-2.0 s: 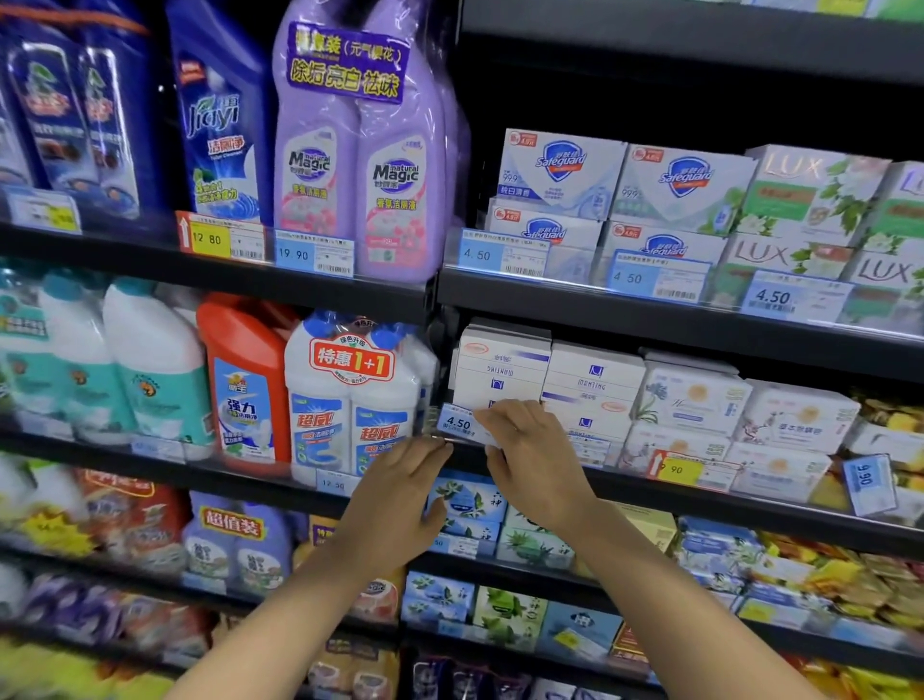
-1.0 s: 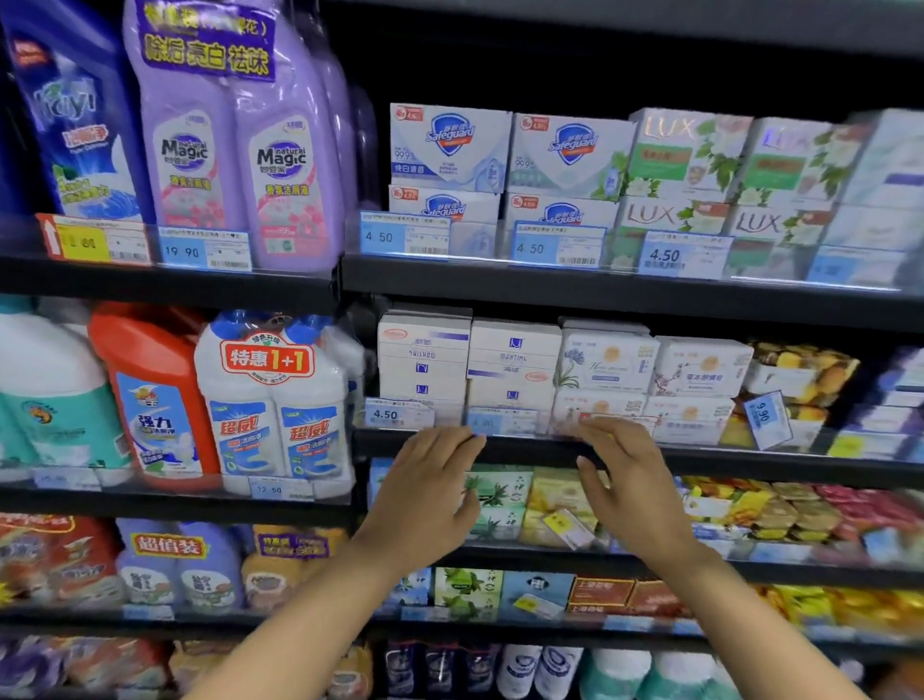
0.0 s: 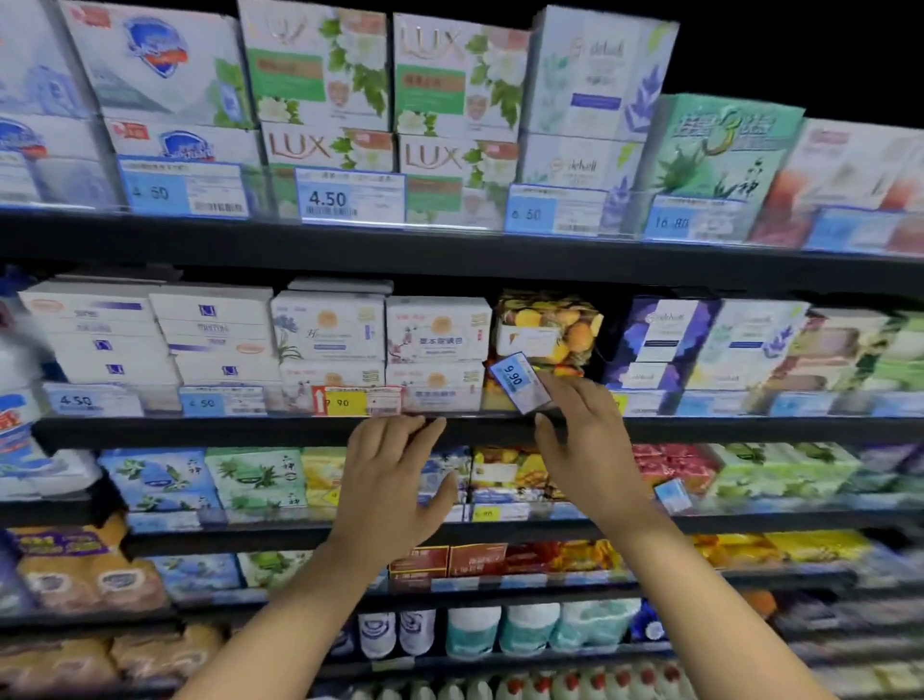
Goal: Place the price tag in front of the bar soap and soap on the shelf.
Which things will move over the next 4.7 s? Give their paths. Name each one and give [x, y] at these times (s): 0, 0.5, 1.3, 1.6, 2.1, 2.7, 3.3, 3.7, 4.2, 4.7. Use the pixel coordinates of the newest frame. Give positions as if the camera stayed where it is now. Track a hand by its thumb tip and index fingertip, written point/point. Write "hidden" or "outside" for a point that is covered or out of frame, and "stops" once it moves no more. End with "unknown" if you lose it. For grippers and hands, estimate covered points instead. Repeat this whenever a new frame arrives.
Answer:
blue 9.90 price tag: [520, 382] [489, 396] [492, 401] [492, 401] [490, 402] [518, 402] [525, 402] [525, 402] hidden hidden
left hand: [452, 469]/[433, 425] [462, 469]/[436, 425] [447, 443]/[436, 406] [451, 422]/[456, 392] [451, 431]/[459, 390] [484, 423]/[483, 387] [644, 456]/[629, 418] [719, 464]/[692, 428] [859, 475]/[841, 445] outside
right hand: [543, 415]/[543, 372] [518, 411]/[502, 376] [558, 433]/[551, 395] [542, 412]/[530, 384] [539, 396]/[526, 394] [566, 400]/[546, 381] [730, 456]/[717, 424] [772, 480]/[761, 435] outside/[921, 465] outside

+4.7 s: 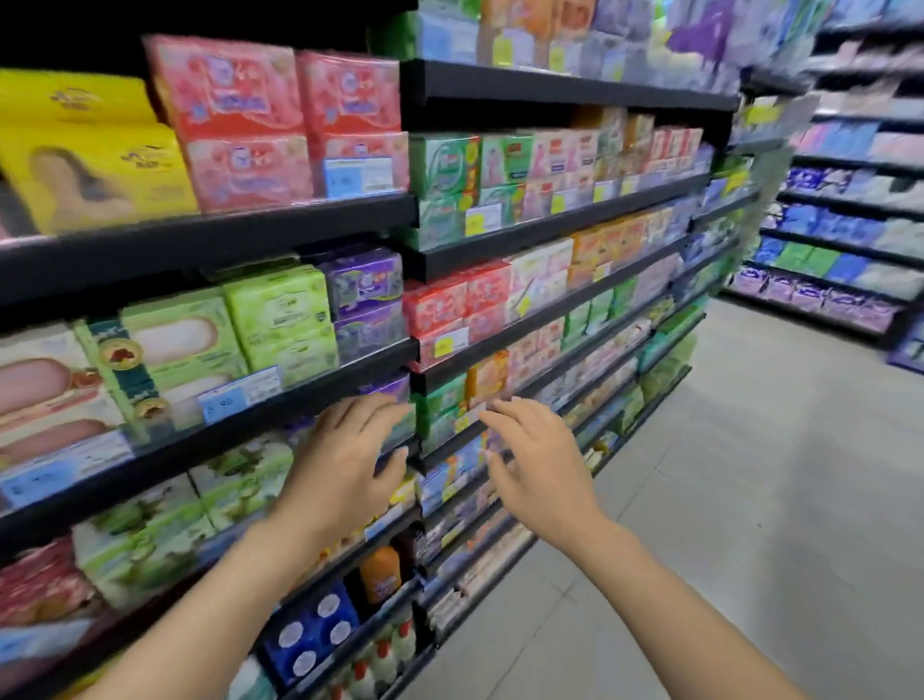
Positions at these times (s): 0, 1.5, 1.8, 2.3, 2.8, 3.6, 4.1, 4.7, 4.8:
left hand: [404, 446]/[402, 414] [467, 382]/[440, 371] [463, 387]/[438, 365] [454, 363]/[433, 338] [453, 361]/[429, 339] [447, 375]/[431, 348] [479, 362]/[462, 338] [528, 345]/[513, 323] [531, 345]/[515, 323]
right hand: [489, 450]/[483, 412] [509, 354]/[490, 342] [511, 350]/[490, 339] [508, 355]/[489, 341] [489, 335]/[471, 325] [479, 350]/[462, 326] [523, 342]/[509, 321] [574, 317]/[564, 300] [575, 312]/[564, 295]

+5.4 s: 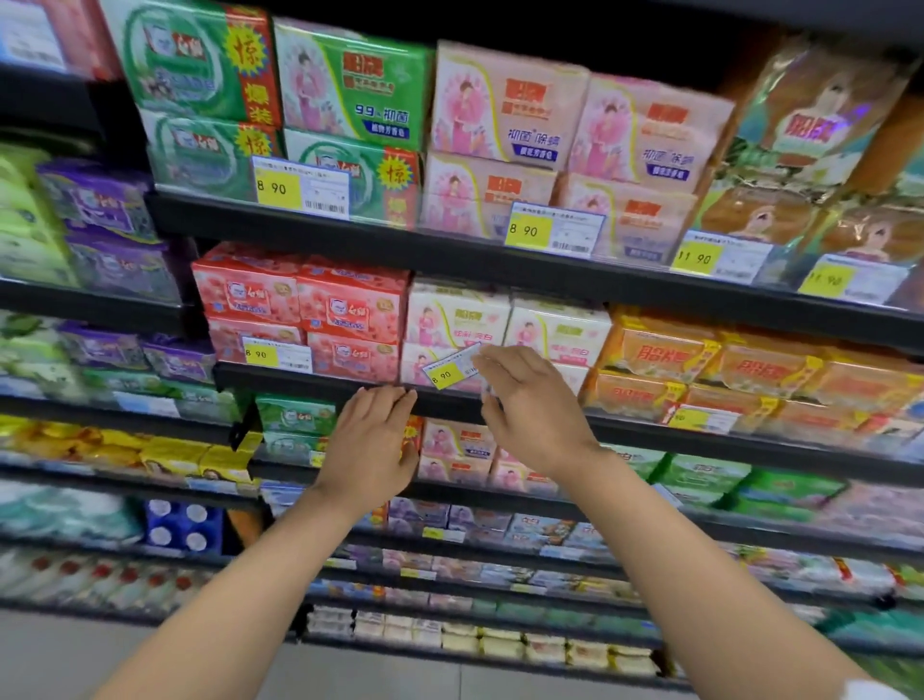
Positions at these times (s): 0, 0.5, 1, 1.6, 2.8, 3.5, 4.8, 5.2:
left hand: [406, 455]/[406, 402] [404, 456]/[408, 402] [402, 459]/[407, 403] [516, 440]/[522, 397] [858, 502]/[863, 460] [908, 489]/[875, 440] [903, 483]/[879, 442] [899, 486]/[893, 446]
right hand: [491, 396]/[478, 360] [488, 397]/[481, 367] [478, 407]/[469, 373] [629, 464]/[631, 421] outside outside outside outside

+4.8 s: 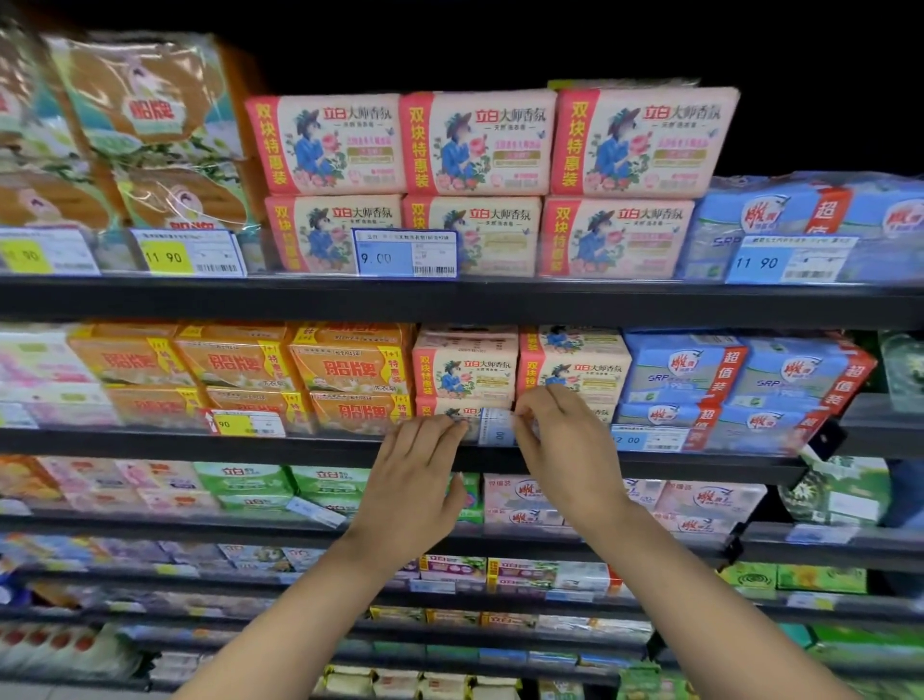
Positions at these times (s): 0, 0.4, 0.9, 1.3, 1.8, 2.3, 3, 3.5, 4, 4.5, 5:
blue 9.00 price tag: [497, 427] [526, 417] [531, 413] [558, 418] [520, 443] [529, 416] [520, 421] [512, 435] stops
left hand: [459, 473]/[456, 426] [464, 476]/[470, 430] [454, 485]/[486, 428] [464, 482]/[483, 429] [465, 473]/[480, 432] [464, 469]/[478, 434] [470, 474]/[482, 432] [471, 474]/[480, 446] [492, 475]/[493, 441] [628, 497]/[636, 460] [873, 489]/[889, 449]
right hand: [521, 422]/[520, 413] [553, 419]/[546, 394] [577, 424]/[566, 411] [575, 428]/[574, 425] [558, 447]/[550, 441] [570, 424]/[555, 407] [562, 427]/[546, 400] [562, 446]/[536, 424] [653, 470]/[635, 441] [725, 527]/[714, 479] outside

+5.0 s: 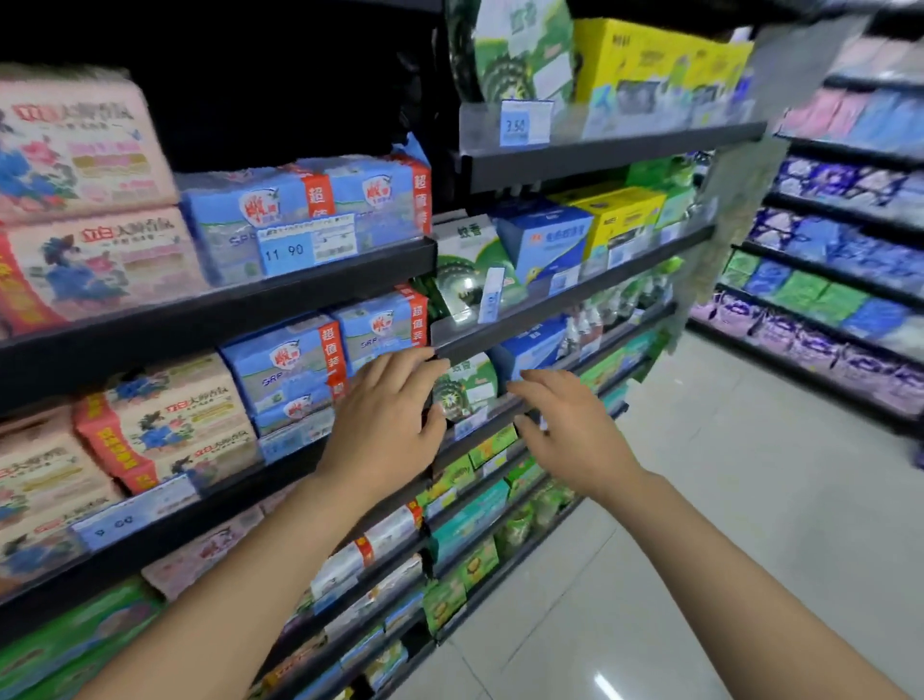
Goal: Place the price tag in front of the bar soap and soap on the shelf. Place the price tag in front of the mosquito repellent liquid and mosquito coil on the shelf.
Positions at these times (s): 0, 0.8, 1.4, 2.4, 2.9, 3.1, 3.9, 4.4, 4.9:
blue 3.50 price tag: [491, 294] [491, 294] [484, 297] [520, 288] [520, 291] [518, 289] [501, 294] [495, 293] [501, 289]
left hand: [436, 401]/[441, 365] [491, 351]/[464, 329] [479, 352]/[459, 331] [483, 345]/[465, 315] [485, 349]/[463, 320] [485, 341]/[464, 318] [466, 361]/[438, 333] [468, 349]/[446, 327] [463, 348]/[451, 326]
right hand: [519, 413]/[509, 381] [580, 324]/[567, 301] [492, 289]/[476, 264] [530, 282]/[532, 282] [528, 284]/[532, 285] [526, 283]/[532, 284] [511, 295]/[515, 294] [509, 292]/[509, 293] [512, 286]/[518, 290]

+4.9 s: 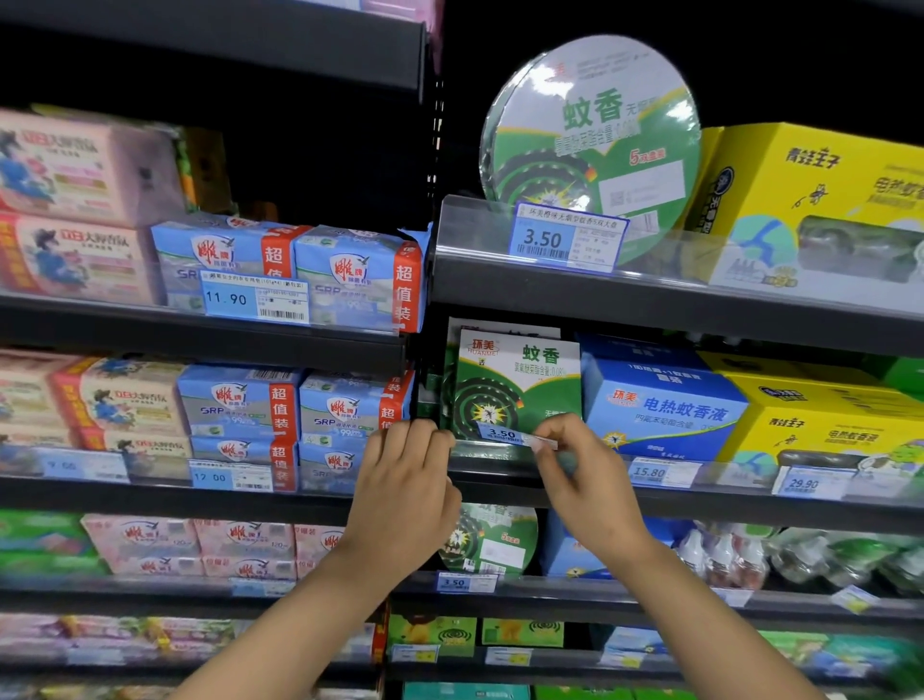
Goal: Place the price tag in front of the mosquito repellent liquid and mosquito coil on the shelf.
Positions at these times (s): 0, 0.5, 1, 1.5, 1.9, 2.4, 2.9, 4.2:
blue 3.50 price tag: [515, 437] [513, 438] [517, 430] [496, 454] [490, 459] [494, 459] [494, 459] hidden
left hand: [442, 485]/[443, 450] [444, 488]/[448, 458] [452, 486]/[450, 451] [447, 495]/[450, 452] [446, 495]/[447, 446] [449, 487]/[447, 442] [613, 523]/[609, 476] outside
right hand: [534, 441]/[536, 450] [534, 442]/[532, 447] [541, 426]/[538, 431] [533, 450]/[521, 426] [534, 463]/[516, 437] [566, 468]/[554, 433] [720, 524]/[707, 490] outside

